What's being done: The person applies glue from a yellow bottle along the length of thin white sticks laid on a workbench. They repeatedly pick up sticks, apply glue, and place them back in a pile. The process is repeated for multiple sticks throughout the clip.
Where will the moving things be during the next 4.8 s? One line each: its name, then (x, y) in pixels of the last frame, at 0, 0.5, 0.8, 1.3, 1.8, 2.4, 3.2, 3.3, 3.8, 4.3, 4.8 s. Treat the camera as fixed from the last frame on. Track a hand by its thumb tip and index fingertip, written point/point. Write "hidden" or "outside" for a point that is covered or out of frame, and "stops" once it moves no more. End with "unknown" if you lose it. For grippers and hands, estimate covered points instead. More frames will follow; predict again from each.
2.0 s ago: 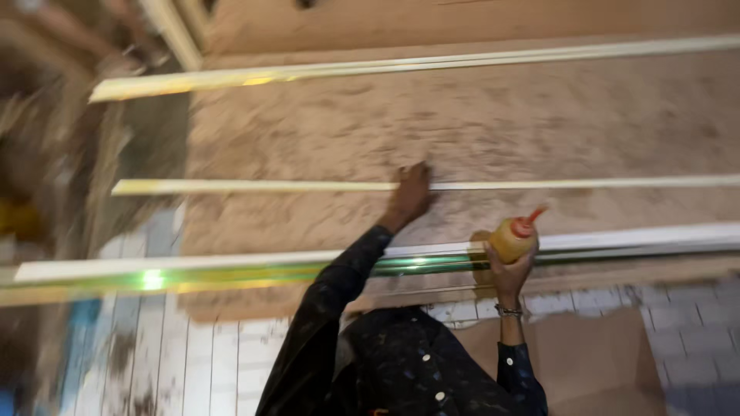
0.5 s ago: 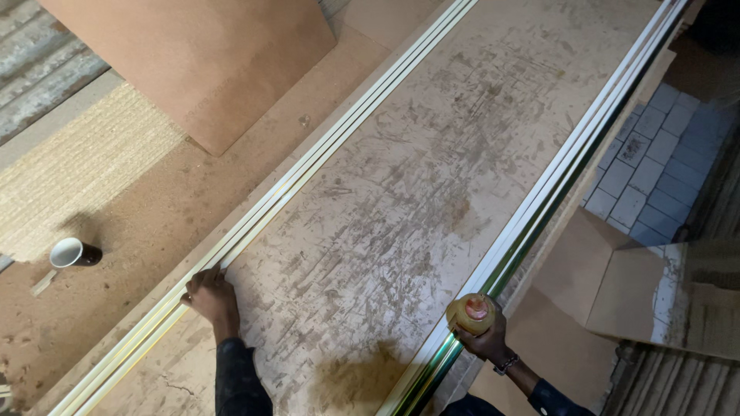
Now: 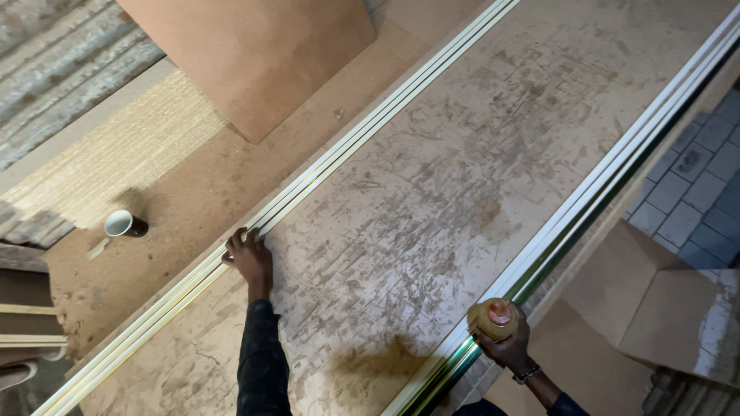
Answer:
yellow glue bottle with red nozzle: (494, 319) (488, 319) (484, 314) (479, 310) (460, 305) (408, 358) outside outside outside outside outside
long thin white stick: (314, 185) (317, 191) (316, 211) stops
long thin white stick: (509, 274) (509, 274) (509, 274) (452, 354) (457, 340) (472, 308) outside outside outside (338, 414) (360, 388)
left hand: (262, 235)/(257, 225) (261, 241)/(244, 232) (375, 354)/(373, 343) outside (395, 346)/(386, 333) (288, 415)/(273, 408) outside outside outside outside outside
right hand: (477, 332)/(503, 301) (471, 330)/(497, 301) (467, 330)/(493, 297) (462, 329)/(490, 294) (448, 333)/(473, 286) (431, 383)/(422, 305) outside outside outside/(261, 401) outside outside/(297, 382)

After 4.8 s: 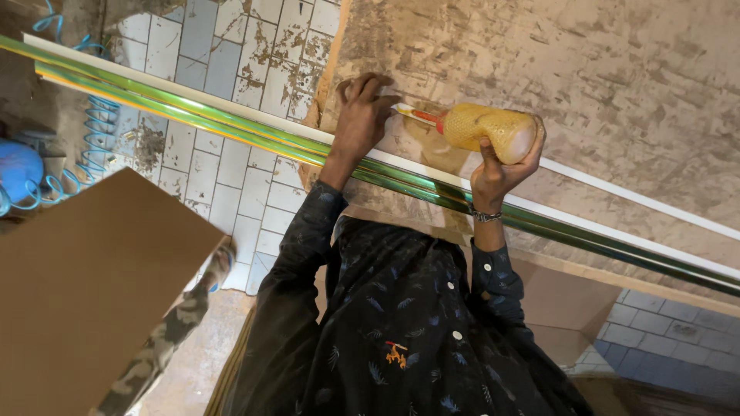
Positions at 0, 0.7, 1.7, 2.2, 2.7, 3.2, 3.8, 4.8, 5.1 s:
yellow glue bottle with red nozzle: (486, 129) (548, 181) outside outside outside outside outside outside outside
long thin white stick: (613, 191) (654, 203) (706, 223) (652, 195) outside (707, 234) (679, 220) outside outside
left hand: (389, 114)/(398, 101) (366, 115)/(377, 100) (586, 184)/(590, 176) (497, 156)/(497, 140) outside (649, 217)/(662, 212) (648, 210)/(657, 207) outside outside
right hand: (483, 137)/(529, 114) (548, 182)/(585, 177) outside outside outside outside outside outside outside

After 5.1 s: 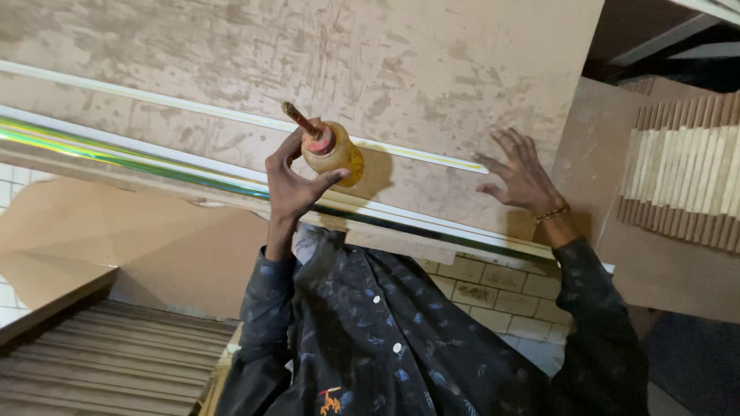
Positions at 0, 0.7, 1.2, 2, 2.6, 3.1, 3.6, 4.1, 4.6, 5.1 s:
yellow glue bottle with red nozzle: (330, 150) (262, 156) (101, 208) outside outside outside outside outside outside outside
long thin white stick: (133, 96) (133, 96) (133, 96) outside outside outside outside outside outside outside
left hand: (345, 170)/(318, 122) (278, 177)/(231, 132) (115, 222)/(63, 204) outside outside outside outside outside outside outside
right hand: (477, 192)/(474, 157) (503, 188)/(491, 161) (400, 152)/(380, 128) outside outside (108, 54)/(96, 28) outside outside outside outside

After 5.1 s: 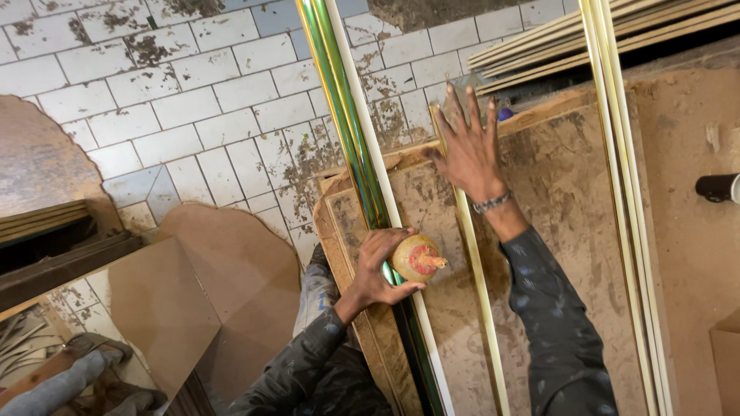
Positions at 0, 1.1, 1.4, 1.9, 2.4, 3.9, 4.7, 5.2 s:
yellow glue bottle with red nozzle: (415, 258) (415, 250) outside outside outside outside outside outside
long thin white stick: (495, 358) (481, 377) outside outside (522, 362) (599, 335) (616, 299) (616, 299)
long thin white stick: (430, 341) (430, 341) (430, 341) (430, 341) (430, 341) (430, 341) outside outside
left hand: (424, 284)/(409, 233) (432, 277)/(437, 231) outside (451, 303)/(461, 303) (489, 242)/(492, 242) (592, 272)/(597, 271) (393, 328)/(407, 327) (443, 340)/(449, 342)
right hand: (421, 151)/(436, 109) (456, 323)/(480, 296) outside outside outside outside outside outside

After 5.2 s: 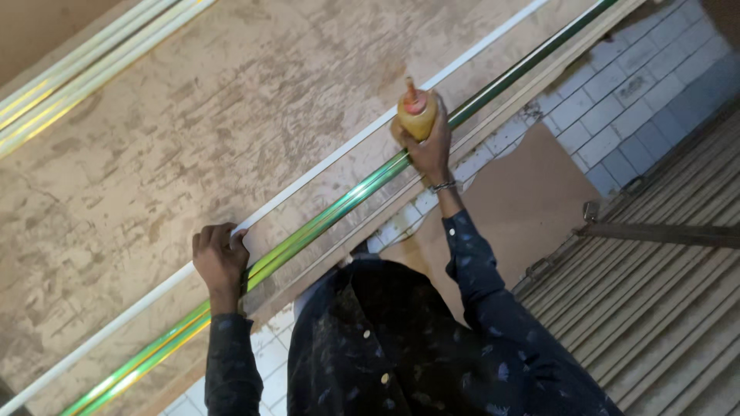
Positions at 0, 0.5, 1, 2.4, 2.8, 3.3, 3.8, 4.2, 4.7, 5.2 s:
yellow glue bottle with red nozzle: (416, 113) (333, 158) (321, 177) (59, 288) (79, 278) (50, 306) (27, 332) (59, 281) (87, 272) (137, 259)
long thin white stick: (335, 156) (308, 196) (270, 207) (193, 245) stops
left hand: (238, 232)/(233, 230) (306, 191)/(310, 172) (143, 317)/(145, 300) (155, 351)/(142, 352) (157, 354)/(143, 356) (135, 339)/(93, 353) (71, 329)/outside (98, 411)/(93, 407) (100, 403)/(103, 392) (108, 404)/(109, 394)
right hand: (399, 129)/(432, 94) (335, 190)/(348, 135) (335, 209)/(351, 158) (54, 309)/(35, 259) (66, 291)/(62, 241) (63, 328)/(32, 264) (47, 360)/outside (65, 297)/(44, 246) (85, 287)/(79, 235) (134, 272)/(136, 228)

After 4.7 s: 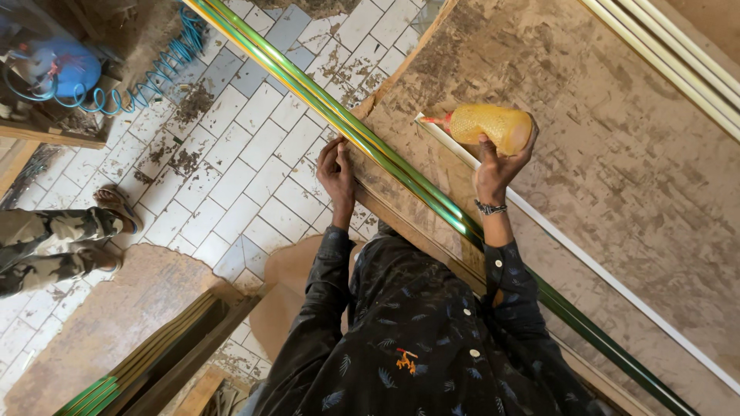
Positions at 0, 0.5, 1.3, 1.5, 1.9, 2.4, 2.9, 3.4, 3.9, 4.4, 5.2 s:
yellow glue bottle with red nozzle: (489, 127) (501, 164) (635, 344) (684, 396) outside outside outside outside outside outside outside
long thin white stick: (590, 261) (590, 261) (712, 359) outside outside (670, 345) outside outside (737, 399) (732, 392) outside
left hand: (341, 145)/(345, 139) (335, 146)/(338, 141) (497, 220)/(512, 204) (550, 277)/(560, 260) (610, 312)/(610, 306) (519, 224)/(537, 214) outside (630, 325)/(646, 324) (626, 319)/(635, 322) (618, 315)/(629, 317) outside
right hand: (480, 133)/(524, 113) (491, 165)/(533, 159) (632, 336)/(663, 360) (680, 390)/outside outside outside outside outside outside outside outside

